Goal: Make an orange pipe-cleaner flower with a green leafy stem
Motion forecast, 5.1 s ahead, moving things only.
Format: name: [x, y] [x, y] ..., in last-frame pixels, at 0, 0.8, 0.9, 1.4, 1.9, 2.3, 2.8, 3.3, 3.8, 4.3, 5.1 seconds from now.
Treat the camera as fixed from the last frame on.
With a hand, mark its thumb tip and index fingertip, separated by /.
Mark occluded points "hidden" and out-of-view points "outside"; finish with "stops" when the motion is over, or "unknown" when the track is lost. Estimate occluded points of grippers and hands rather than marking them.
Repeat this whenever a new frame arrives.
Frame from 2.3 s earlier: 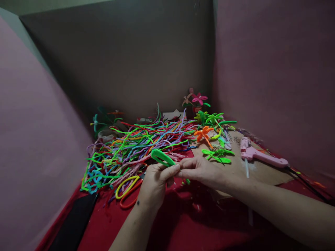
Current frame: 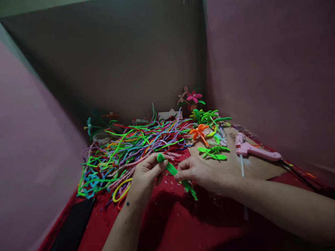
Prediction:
green pipe-cleaner leaf: [175, 173] [178, 176] [178, 176] [178, 178] [178, 176] [175, 174] [174, 175] [182, 155] [173, 150] [174, 151] [180, 154]
left hand: [167, 161]/[168, 160] [169, 165]/[170, 167] [167, 162]/[168, 164] [174, 165]/[174, 171] [170, 164]/[171, 161] [173, 163]/[176, 165] [168, 163]/[168, 163] [184, 169]/[185, 174] [182, 165]/[182, 166] [179, 165]/[175, 165] [182, 169]/[183, 172]
right hand: [177, 180]/[182, 183] [173, 181]/[179, 186] [173, 182]/[179, 187] [173, 180]/[176, 184] [175, 179]/[177, 183] [174, 178]/[177, 183] [172, 177]/[177, 184] [178, 160]/[177, 159] [179, 161]/[177, 159] [177, 166]/[176, 162] [177, 166]/[179, 168]

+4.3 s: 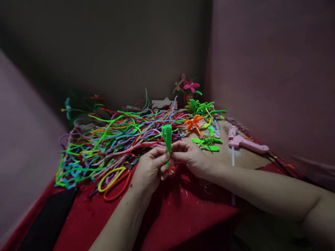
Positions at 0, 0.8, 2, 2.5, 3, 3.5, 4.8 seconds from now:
green pipe-cleaner leaf: [168, 139] [175, 144] [159, 135] [153, 134] [162, 136] [162, 133] [161, 129]
orange pipe-cleaner flower: [194, 123] [194, 123] [208, 94] [174, 121] [172, 129] [175, 132] [173, 128]
left hand: [173, 154]/[169, 155] [176, 159]/[177, 162] [168, 152]/[166, 154] [163, 150]/[165, 149] [168, 151]/[173, 154] [169, 154]/[169, 161] [169, 151]/[169, 162]
right hand: [171, 156]/[170, 151] [172, 155]/[173, 157] [205, 109]/[205, 109] [170, 140]/[169, 138] [168, 150]/[165, 148] [169, 154]/[170, 151] [166, 155]/[161, 151]

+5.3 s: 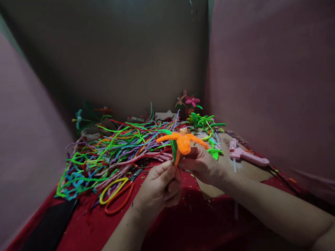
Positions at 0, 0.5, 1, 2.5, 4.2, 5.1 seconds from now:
green pipe-cleaner leaf: [173, 144] [173, 151] [185, 149] [182, 147] [176, 144] [189, 144]
left hand: [174, 165]/[176, 178] [174, 166]/[177, 178] [178, 165]/[180, 175] [177, 163]/[175, 169] [177, 163]/[176, 170] [177, 163]/[179, 164]
right hand: [179, 165]/[177, 163] [179, 164]/[177, 161] [179, 165]/[176, 160] [176, 166]/[174, 161] [175, 163]/[173, 160] [176, 162]/[171, 160]

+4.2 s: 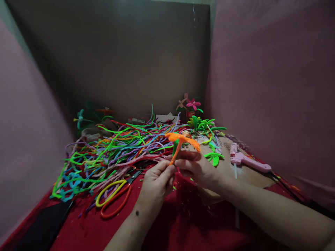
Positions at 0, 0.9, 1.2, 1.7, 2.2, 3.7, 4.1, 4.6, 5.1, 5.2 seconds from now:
green pipe-cleaner leaf: [176, 146] [189, 147] [187, 147] [176, 142] [179, 144] [184, 147] [186, 149] [188, 148] [191, 147] [191, 148]
orange pipe-cleaner flower: [182, 140] [182, 139] [183, 139] [186, 142] [189, 143] [184, 138] [186, 139] [184, 137] [186, 139] [186, 140]
left hand: [176, 166]/[176, 173] [176, 166]/[179, 167] [178, 170]/[181, 170] [177, 166]/[176, 177] [176, 172]/[180, 172] [176, 169]/[177, 175] [178, 170]/[179, 173] [175, 166]/[175, 176] [179, 172]/[181, 173] [178, 172]/[179, 169]

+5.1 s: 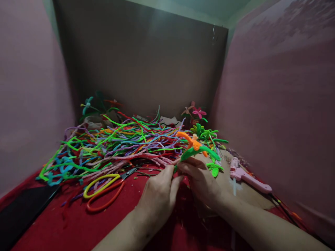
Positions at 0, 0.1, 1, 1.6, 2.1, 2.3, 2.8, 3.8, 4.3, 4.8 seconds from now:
green pipe-cleaner leaf: [196, 151] [196, 152] [185, 150] [183, 147] [168, 158] [165, 171] [161, 176] [175, 149] [179, 146] [174, 136]
orange pipe-cleaner flower: [192, 142] [192, 143] [190, 142] [191, 141] [172, 152] [171, 152] [173, 149] [181, 141] [191, 142] [191, 139]
left hand: [180, 174]/[181, 176] [178, 175]/[179, 172] [175, 169]/[179, 166] [178, 168]/[174, 174] [178, 169]/[174, 166] [176, 168]/[176, 166] [171, 171]/[173, 167] [166, 166]/[167, 154] [176, 170]/[177, 167] [180, 166]/[178, 171]
right hand: [180, 167]/[177, 166] [179, 167]/[177, 166] [175, 169]/[169, 163] [178, 163]/[173, 166] [172, 180]/[165, 192] [173, 177]/[168, 192] [175, 176]/[169, 189] [179, 168]/[178, 175] [182, 162]/[179, 163] [180, 162]/[173, 166]

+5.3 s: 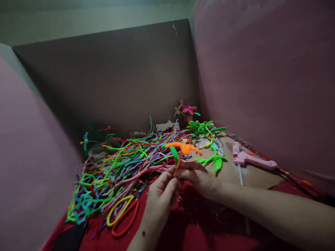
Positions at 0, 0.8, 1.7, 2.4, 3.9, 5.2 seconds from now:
green pipe-cleaner leaf: [174, 153] [183, 157] [190, 157] [190, 159] [192, 160] [166, 166]
orange pipe-cleaner flower: [184, 149] [181, 148] [178, 147] [179, 150] [176, 147] [178, 147]
left hand: [180, 178]/[179, 171] [176, 176]/[178, 180] [177, 173]/[179, 172] [175, 180]/[177, 177] [178, 176]/[179, 180] [177, 182]/[180, 178]
right hand: [176, 173]/[171, 174] [175, 173]/[177, 183] [177, 171]/[169, 176] [175, 173]/[172, 179] [176, 172]/[172, 183] [176, 174]/[174, 173]

